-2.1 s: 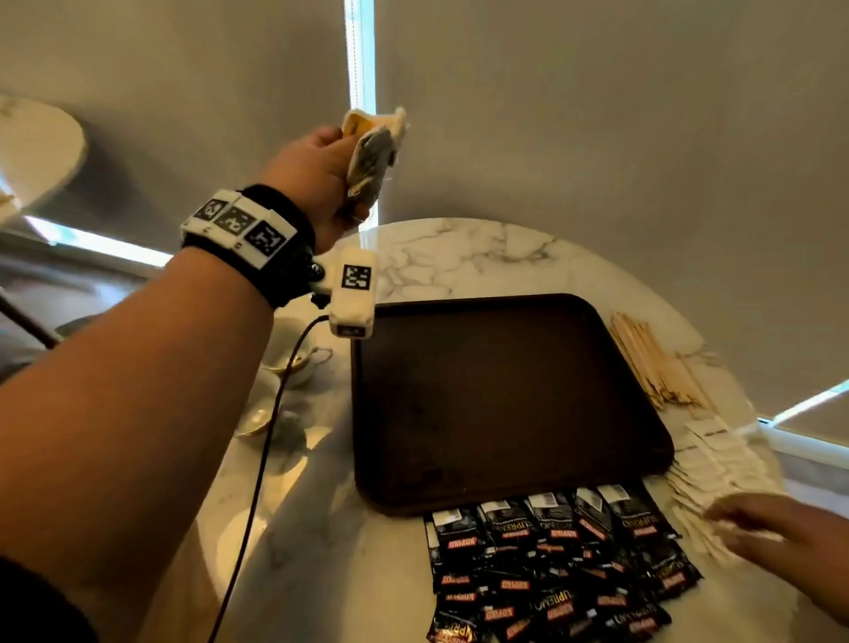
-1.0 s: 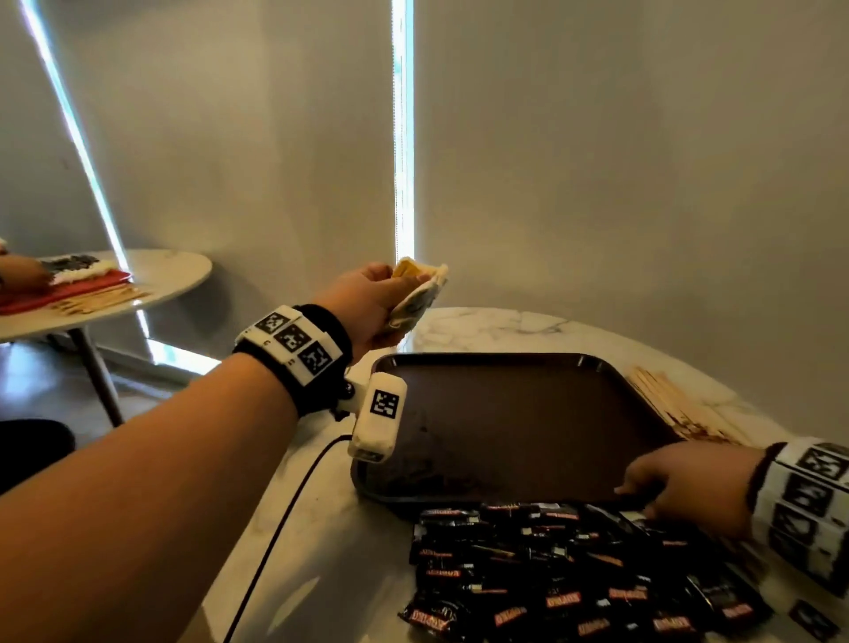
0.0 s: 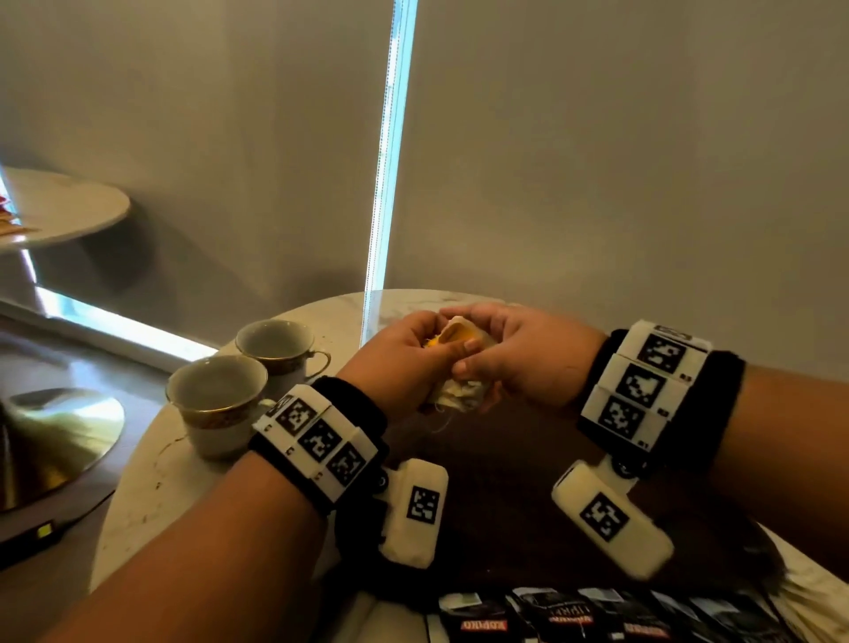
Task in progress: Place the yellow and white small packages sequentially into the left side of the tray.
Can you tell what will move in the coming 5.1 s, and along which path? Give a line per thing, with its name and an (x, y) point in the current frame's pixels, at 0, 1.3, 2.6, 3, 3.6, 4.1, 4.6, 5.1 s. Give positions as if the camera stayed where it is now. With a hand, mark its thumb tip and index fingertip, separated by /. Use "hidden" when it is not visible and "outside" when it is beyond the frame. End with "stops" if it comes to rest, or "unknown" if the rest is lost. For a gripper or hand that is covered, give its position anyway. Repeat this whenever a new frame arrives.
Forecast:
bunch of yellow and white tea bags: (459, 362) (424, 334) (398, 329) (405, 331) (390, 324) (356, 291) (361, 296) (360, 298)
white tea bag with yellow tag: hidden (452, 320) (440, 330) (450, 332) (454, 319) (433, 389) (430, 387) (407, 377)
left hand: (473, 337)/(464, 330) (443, 322)/(438, 304) (412, 316)/(404, 299) (426, 318)/(413, 304) (408, 312)/(391, 294) (361, 275)/(344, 266) (366, 280)/(349, 267) (365, 282)/(347, 269)
right hand: (452, 377)/(432, 319) (434, 348)/(423, 327) (453, 322)/(454, 310) (454, 323)/(456, 312) (462, 309)/(467, 303) (449, 385)/(436, 370) (438, 377)/(431, 348) (414, 397)/(402, 384)

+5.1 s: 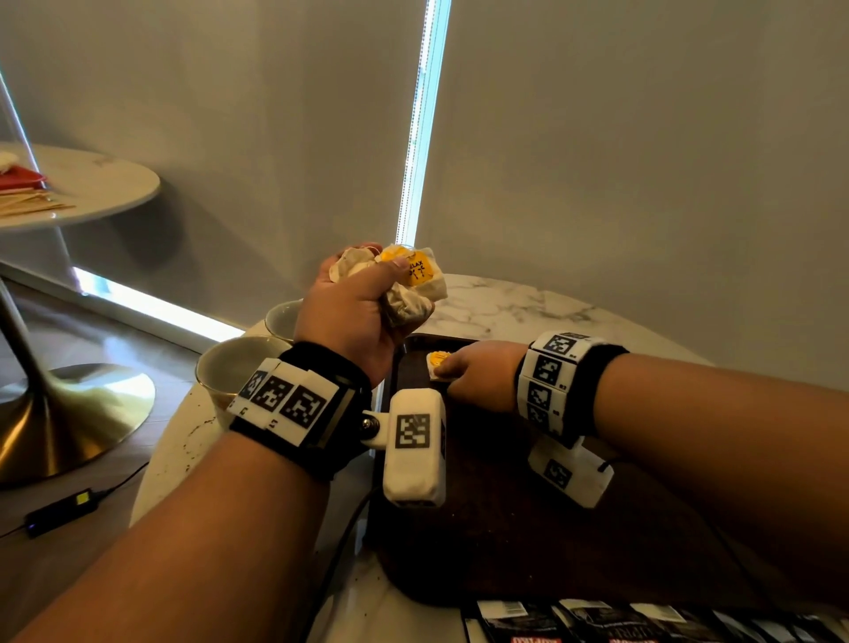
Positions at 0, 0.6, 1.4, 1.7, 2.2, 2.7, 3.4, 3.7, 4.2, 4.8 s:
bunch of yellow and white tea bags: (395, 280) (400, 284) (405, 294) (403, 292) (391, 287) (393, 287) (395, 288) (399, 291) (410, 297) (402, 300)
white tea bag with yellow tag: hidden hidden (442, 287) (448, 290) (472, 315) (436, 359) (438, 358) (441, 357) (450, 364) (450, 364)
left hand: (402, 262)/(382, 248) (408, 267)/(387, 254) (424, 275)/(406, 262) (416, 273)/(398, 263) (403, 266)/(387, 255) (406, 266)/(388, 258) (406, 267)/(390, 259) (412, 272)/(400, 263) (426, 275)/(415, 265) (419, 285)/(409, 265)
right hand: (447, 386)/(433, 372) (447, 386)/(433, 359) (442, 308)/(448, 274) (455, 309)/(469, 269) (483, 320)/(470, 308) (464, 379)/(437, 361) (443, 392)/(425, 381) (448, 375)/(428, 364) (435, 288)/(443, 277) (452, 290)/(456, 278)

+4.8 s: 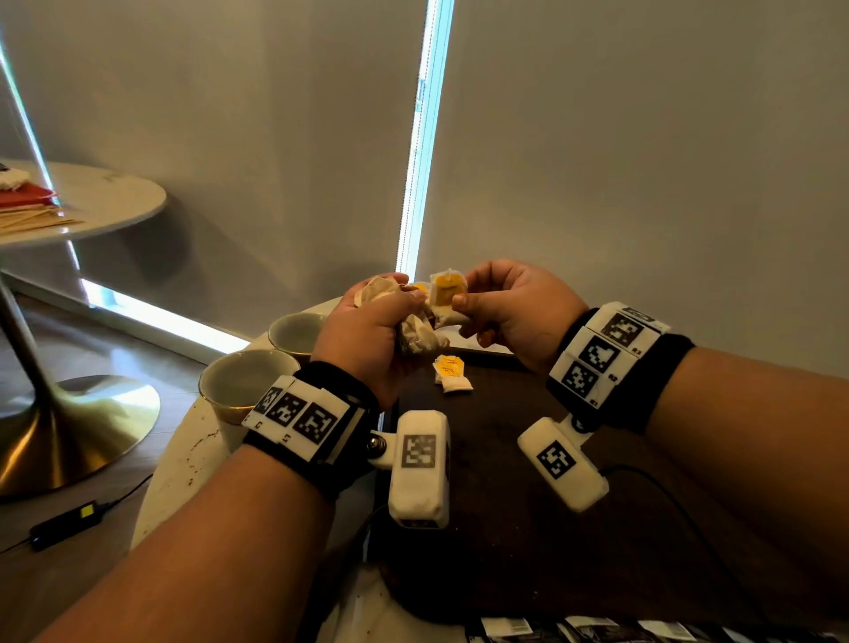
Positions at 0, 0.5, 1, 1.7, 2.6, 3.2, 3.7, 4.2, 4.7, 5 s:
white tea bag with yellow tag: (447, 296) (476, 311) (457, 374) (458, 384) stops
white tea bag with yellow tag: hidden hidden hidden hidden (439, 307) (440, 314) (455, 309) (453, 326) (464, 387) (458, 391)
right hand: (453, 301)/(457, 289) (477, 313)/(478, 300) (467, 377)/(462, 367) (471, 387)/(451, 380) (448, 273)/(447, 301) (443, 313)/(448, 295) (456, 296)/(459, 286) (458, 329)/(462, 315) (479, 383)/(456, 377) (476, 394)/(450, 380)

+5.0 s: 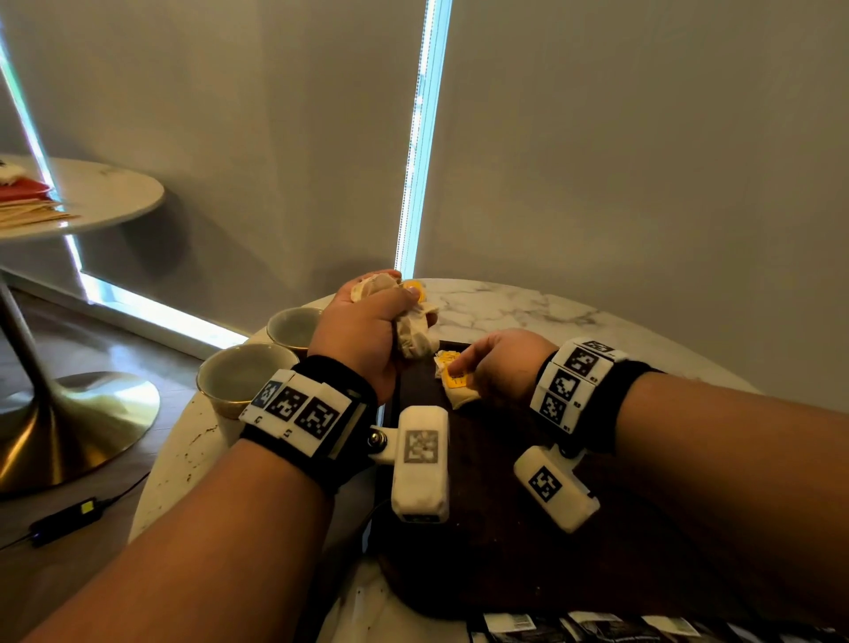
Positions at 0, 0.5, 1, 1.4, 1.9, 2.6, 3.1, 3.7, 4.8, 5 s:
bunch of yellow and white tea bags: (402, 310) (403, 310) (403, 312) (404, 309) (406, 314) (401, 304) (394, 303) (373, 285) (378, 287) (379, 288)
white tea bag: hidden hidden hidden hidden (428, 328) (445, 334) (443, 331) (414, 360) stops
left hand: (416, 289)/(401, 273) (416, 291)/(402, 274) (418, 294)/(407, 276) (409, 283)/(407, 280) (411, 285)/(397, 279) (434, 319)/(412, 280) (425, 307)/(399, 276) (397, 280)/(368, 258) (402, 281)/(376, 260) (403, 279)/(377, 262)
right hand: (477, 389)/(451, 375) (470, 387)/(461, 376) (448, 386)/(438, 388) (448, 292)/(452, 297) (419, 348)/(428, 325) (451, 325)/(441, 324) (458, 341)/(441, 325) (441, 352)/(418, 346) (428, 374)/(410, 370) (432, 366)/(408, 356)

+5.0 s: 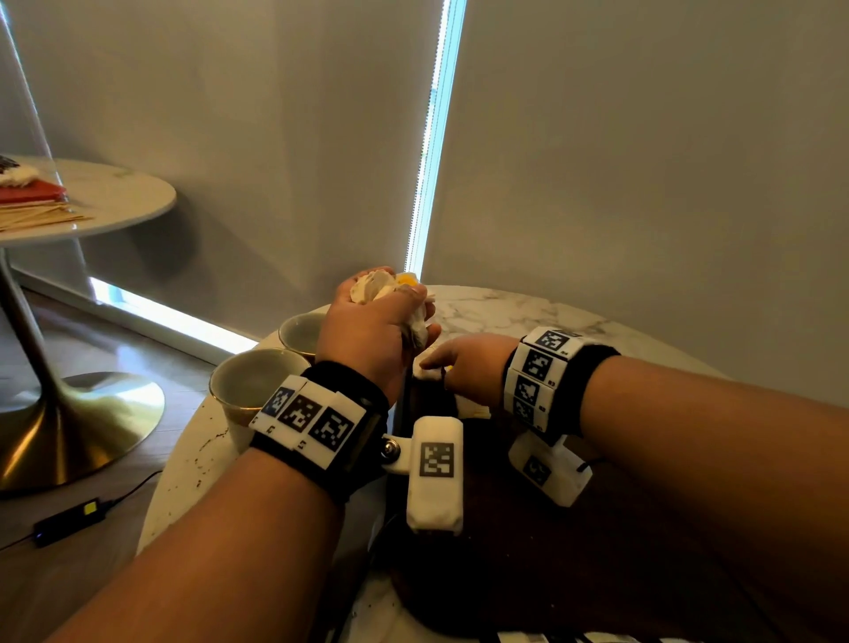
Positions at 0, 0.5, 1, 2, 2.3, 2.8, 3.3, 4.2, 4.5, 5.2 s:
bunch of yellow and white tea bags: (393, 294) (424, 322) (419, 311) (388, 286) (389, 289) (392, 288) (393, 290) (411, 301) (399, 297) (384, 293)
white tea bag: hidden hidden (457, 306) (438, 379) (432, 370) (430, 369) (423, 364) (428, 372) stops
white tea bag: hidden hidden hidden hidden hidden hidden hidden (438, 314) (445, 314) (475, 304)
left hand: (417, 286)/(391, 268) (423, 313)/(435, 298) (427, 297)/(419, 294) (390, 284)/(373, 264) (393, 284)/(375, 265) (395, 284)/(378, 265) (397, 286)/(381, 268) (426, 292)/(411, 279) (419, 284)/(405, 277) (392, 277)/(374, 269)
right hand: (443, 374)/(419, 363) (438, 304)/(440, 289) (446, 311)/(455, 302) (443, 361)/(440, 359) (430, 348)/(444, 346) (445, 346)/(446, 340) (430, 376)/(424, 376) (437, 318)/(449, 299) (449, 319)/(455, 296) (480, 305)/(482, 303)

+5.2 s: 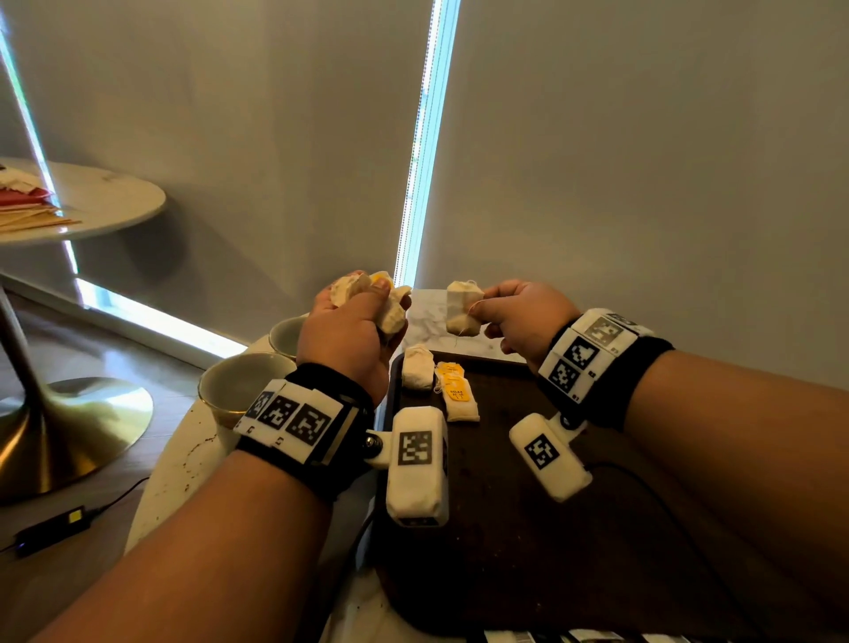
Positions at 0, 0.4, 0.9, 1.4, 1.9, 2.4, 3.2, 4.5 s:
bunch of yellow and white tea bags: (374, 297) (374, 297) (377, 297) (378, 299) (378, 297) (384, 305) (389, 307) (369, 295)
white tea bag: (463, 308) (423, 361) (418, 372) (418, 375) (411, 365) (417, 372) stops
white tea bag: hidden hidden hidden hidden hidden hidden (421, 300) (459, 311)
left hand: (382, 281)/(364, 273) (382, 281)/(365, 273) (384, 283)/(368, 274) (386, 283)/(369, 274) (384, 283)/(368, 275) (388, 282)/(380, 285) (408, 304)/(394, 285) (372, 283)/(360, 271)
right hand: (469, 309)/(471, 307) (435, 360)/(438, 355) (429, 374)/(439, 363) (452, 344)/(446, 343) (414, 378)/(406, 379) (431, 339)/(425, 342) (431, 308)/(433, 305) (476, 316)/(474, 301)

